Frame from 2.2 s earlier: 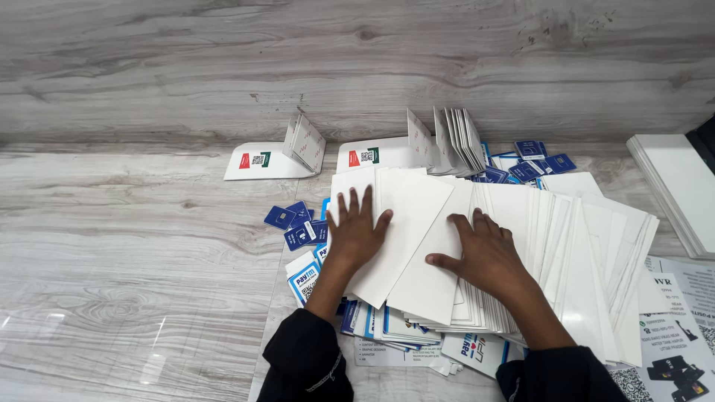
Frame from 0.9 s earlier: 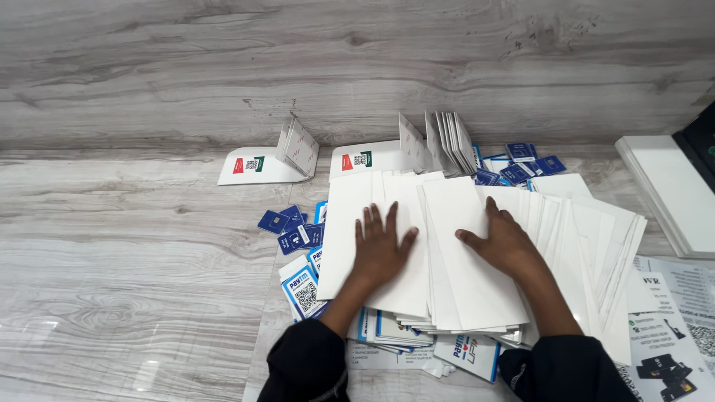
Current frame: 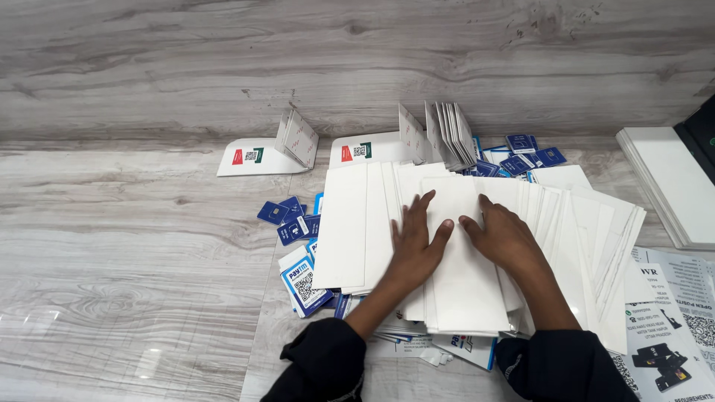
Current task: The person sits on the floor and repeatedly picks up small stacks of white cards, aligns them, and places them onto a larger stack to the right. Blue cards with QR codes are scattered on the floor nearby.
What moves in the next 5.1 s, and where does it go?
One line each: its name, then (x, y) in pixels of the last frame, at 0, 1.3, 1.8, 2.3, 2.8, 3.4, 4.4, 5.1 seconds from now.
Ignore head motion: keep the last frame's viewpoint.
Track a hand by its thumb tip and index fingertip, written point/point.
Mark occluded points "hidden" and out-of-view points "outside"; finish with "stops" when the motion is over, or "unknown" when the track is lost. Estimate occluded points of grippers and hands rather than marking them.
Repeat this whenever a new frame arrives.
stack of white cards: (460, 255) (472, 218) (459, 173) (448, 165) (486, 166) outside (702, 171) (690, 176)
left hand: (451, 225)/(430, 194) (462, 239)/(416, 171) (451, 219)/(425, 178) (431, 201)/(418, 179) (464, 226)/(454, 200) (587, 326)/(595, 301) (592, 353)/(606, 342) (404, 255)/(386, 217)
right hand: (461, 219)/(485, 199) (478, 221)/(493, 191) (465, 203)/(476, 173) (449, 212)/(465, 196) (431, 255)/(491, 202) (714, 219)/outside (676, 219)/outside (618, 179)/(648, 156)

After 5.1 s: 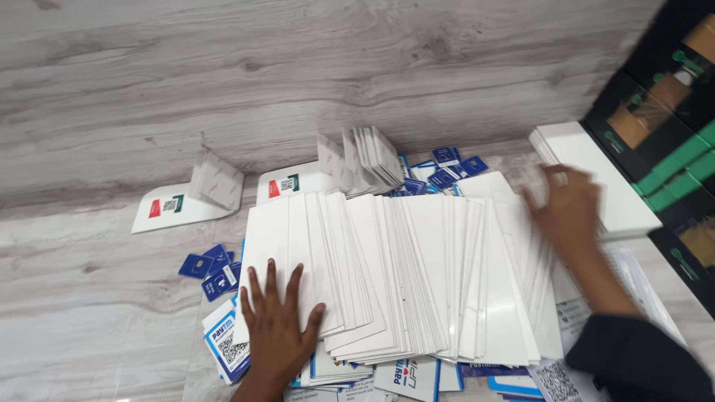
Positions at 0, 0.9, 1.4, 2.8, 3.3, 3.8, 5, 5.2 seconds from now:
stack of white cards: hidden (364, 277) (338, 275) (383, 318) (354, 272) (427, 226) (401, 215) (420, 204)
left hand: (320, 306)/(296, 267) (314, 280)/(296, 249) (365, 283)/(351, 247) (327, 266)/(346, 256) (339, 263)/(325, 231) (395, 255)/(380, 225) (395, 254)/(386, 244) (410, 259)/(397, 250)
right hand: (519, 193)/(540, 169) (360, 336)/(374, 267) (386, 366)/(378, 298) (402, 377)/(387, 343) (410, 391)/(379, 307) (408, 273)/(421, 227) (382, 309)/(417, 231) (382, 314)/(410, 252)

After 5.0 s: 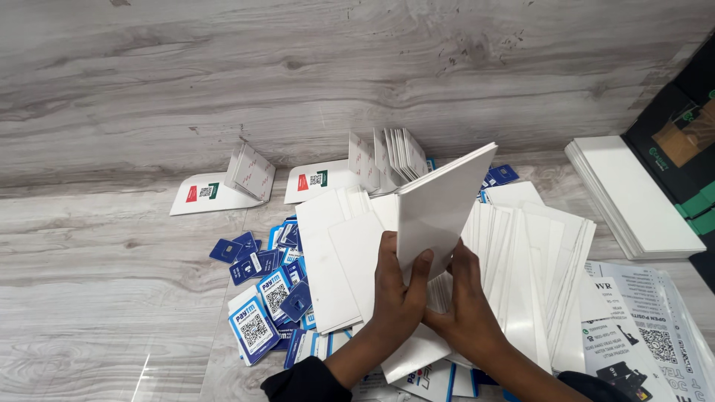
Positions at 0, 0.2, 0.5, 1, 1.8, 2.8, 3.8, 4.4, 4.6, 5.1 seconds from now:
stack of white cards: (436, 214) (455, 205) (447, 206) (413, 192) (645, 192) (608, 197) stops
stack of white cards: hidden hidden hidden hidden hidden hidden (454, 254) (467, 265) (466, 262) (471, 272)
left hand: (427, 252)/(418, 242) (442, 259)/(429, 249) (449, 290)/(447, 239) (437, 276)/(424, 213) (443, 284)/(446, 270) (377, 319)/(373, 243) (440, 283)/(402, 227) (354, 305)/(331, 236) (409, 302)/(376, 240) (352, 297)/(328, 228)
right hand: (408, 307)/(449, 233) (408, 312)/(440, 253) (411, 317)/(434, 245) (427, 300)/(446, 228) (634, 245)/(670, 231) (524, 233)/(528, 214) (457, 258)/(467, 226) (470, 268)/(482, 232) (463, 254)/(483, 232) (468, 268)/(482, 235)

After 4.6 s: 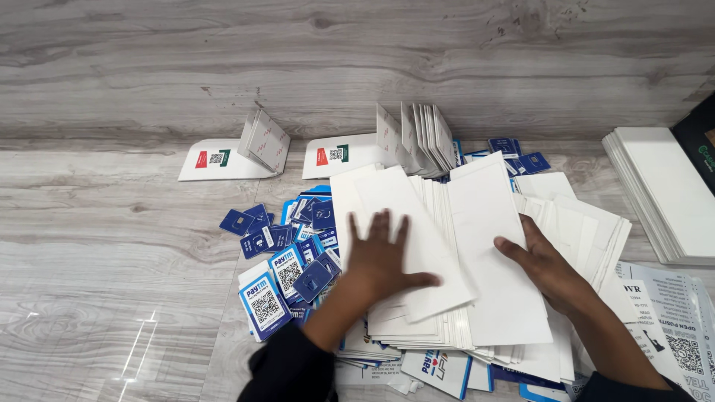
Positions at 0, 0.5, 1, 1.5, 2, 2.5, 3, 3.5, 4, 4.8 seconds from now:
stack of white cards: (496, 251) (500, 262) (502, 270) (500, 268) (555, 195) (568, 202) (557, 222) (467, 182) (483, 176) (686, 192)
left hand: (434, 289)/(400, 221) (373, 279)/(351, 204) (468, 305)/(467, 235) (456, 273)/(416, 214) (496, 274)/(463, 201) (506, 292)/(480, 207) (487, 272)/(477, 206) (459, 236)/(442, 210) (483, 248)/(464, 208) (491, 280)/(497, 233)
right hand: (496, 243)/(517, 220) (499, 257)/(514, 223) (492, 262)/(511, 226) (492, 245)/(517, 226) (530, 244)/(581, 201) (511, 262)/(559, 227) (507, 266)/(520, 245) (461, 290)/(519, 209) (475, 275)/(523, 203) (663, 248)/(714, 231)

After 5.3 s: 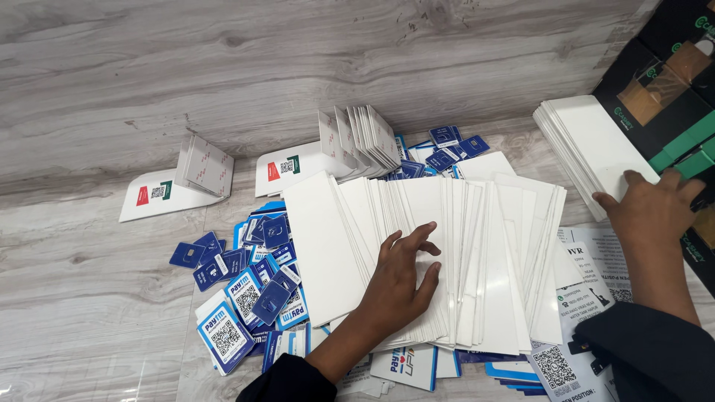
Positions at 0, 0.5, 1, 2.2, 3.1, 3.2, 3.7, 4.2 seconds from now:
stack of white cards: (603, 148) (600, 145) (587, 154) stops
stack of white cards: hidden hidden hidden (452, 245) (453, 267) (459, 268) (454, 277) (513, 199)
left hand: (435, 270)/(432, 224) (437, 271)/(440, 228) (332, 255)/(324, 219) (346, 245)/(317, 224) (417, 301)/(415, 255) (381, 261)/(365, 222) (449, 314)/(441, 249) (443, 282)/(420, 205)
right hand: (599, 202)/(637, 188) (597, 196)/(626, 183) (450, 243)/(453, 224) (444, 235)/(463, 199) (434, 245)/(456, 206) (436, 245)/(458, 207) (442, 242)/(456, 205) (499, 233)/(549, 189)

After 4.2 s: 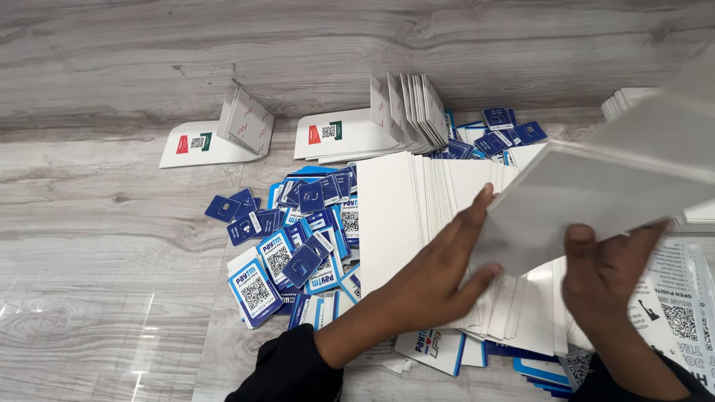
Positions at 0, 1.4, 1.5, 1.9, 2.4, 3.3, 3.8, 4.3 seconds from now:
stack of white cards: (598, 190) (496, 156) (496, 156) (448, 164) (476, 137) (686, 149) stops
left hand: (500, 268)/(485, 185) (477, 241)/(464, 218) (482, 255)/(468, 216) (462, 257)/(458, 174) (485, 259)/(474, 200) (469, 251)/(469, 241) stops
right hand: (571, 224)/(638, 183) (457, 277)/(508, 197) (457, 287)/(493, 200) (448, 304)/(468, 204) (465, 276)/(499, 184) (666, 213)/outside (667, 206)/outside (665, 194)/outside

